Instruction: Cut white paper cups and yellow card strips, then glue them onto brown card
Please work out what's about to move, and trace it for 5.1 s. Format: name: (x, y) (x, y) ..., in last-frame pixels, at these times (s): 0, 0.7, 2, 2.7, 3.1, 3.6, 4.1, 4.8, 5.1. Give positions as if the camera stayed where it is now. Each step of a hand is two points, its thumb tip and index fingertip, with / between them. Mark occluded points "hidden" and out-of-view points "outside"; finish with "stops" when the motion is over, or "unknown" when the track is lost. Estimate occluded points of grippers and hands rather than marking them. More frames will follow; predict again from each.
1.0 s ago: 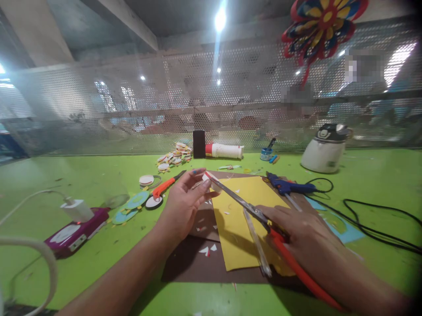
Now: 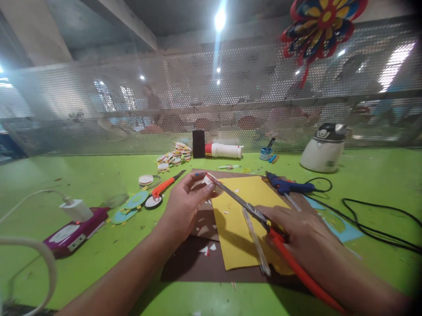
left hand: (216, 184)/(209, 176) (215, 183)/(207, 173) (211, 181)/(208, 173) (213, 181)/(206, 172) (213, 181)/(208, 173) (216, 182)/(212, 172) (217, 183)/(211, 173) (210, 177)/(207, 172) (213, 181)/(208, 172)

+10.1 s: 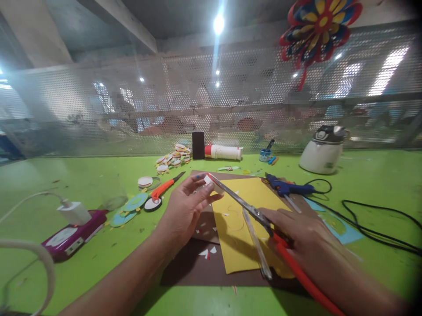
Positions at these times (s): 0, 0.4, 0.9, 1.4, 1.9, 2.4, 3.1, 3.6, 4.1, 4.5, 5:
large scissors with red and yellow handles: (271, 230) (272, 230) (272, 231) (271, 230) (271, 231) (272, 231) (271, 230) (271, 231) (271, 231) (271, 228) (270, 214)
left hand: (215, 184)/(211, 177) (215, 183)/(209, 175) (216, 184)/(209, 176) (214, 182)/(209, 176) (218, 187)/(209, 176) (219, 188)/(208, 176) (219, 188)/(208, 175) (220, 188)/(205, 174) (222, 189)/(206, 175) (223, 189)/(206, 175) (211, 186)/(213, 174)
right hand: (275, 234)/(260, 231) (277, 234)/(261, 231) (277, 236)/(264, 237) (275, 233)/(258, 230) (275, 235)/(258, 231) (275, 238)/(264, 240) (272, 235)/(256, 228) (274, 235)/(258, 230) (273, 233)/(260, 232) (276, 232)/(258, 230) (278, 218)/(259, 210)

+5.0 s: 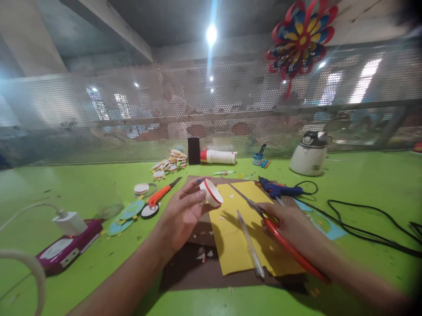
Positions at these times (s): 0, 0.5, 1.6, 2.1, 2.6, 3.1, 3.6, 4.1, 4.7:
large scissors with red and yellow handles: (262, 216) (265, 209) (282, 238) (282, 238) (282, 238) (282, 238) (282, 238) (265, 221) (269, 223)
white paper cup base with red edge: (211, 192) (199, 218) outside outside outside (233, 209) (214, 193) (191, 184) (175, 175)
left hand: (207, 192)/(209, 180) (200, 188)/(210, 182) (216, 203)/(217, 199) (173, 177)/(171, 172) (194, 189)/(189, 187) (221, 192)/(225, 195) (215, 194)/(213, 184) (185, 170)/(198, 179) (172, 170)/(172, 166)
right hand: (270, 219)/(252, 213) (263, 214)/(261, 207) outside unknown

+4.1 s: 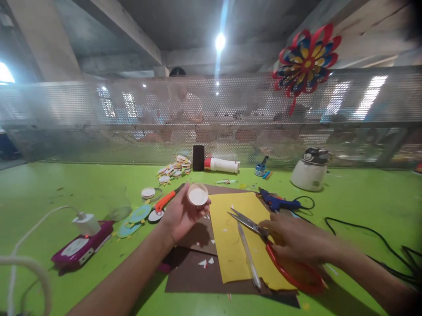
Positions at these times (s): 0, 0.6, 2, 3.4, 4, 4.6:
large scissors with red and yellow handles: (265, 235) (268, 236) (262, 241) (262, 241) (267, 238) (253, 207)
white paper cup base with red edge: (198, 195) (183, 185) (180, 185) (200, 194) (202, 196) (196, 191)
left hand: (193, 182)/(205, 191) (182, 181)/(182, 177) (182, 182)/(179, 180) (202, 197)/(199, 190) (209, 204)/(199, 186) (190, 186)/(201, 189)
right hand: (277, 242)/(261, 232) (282, 244)/(267, 227) (191, 226)/(191, 219) (242, 215)/(239, 213) (285, 254)/(264, 228) (258, 221)/(242, 212)

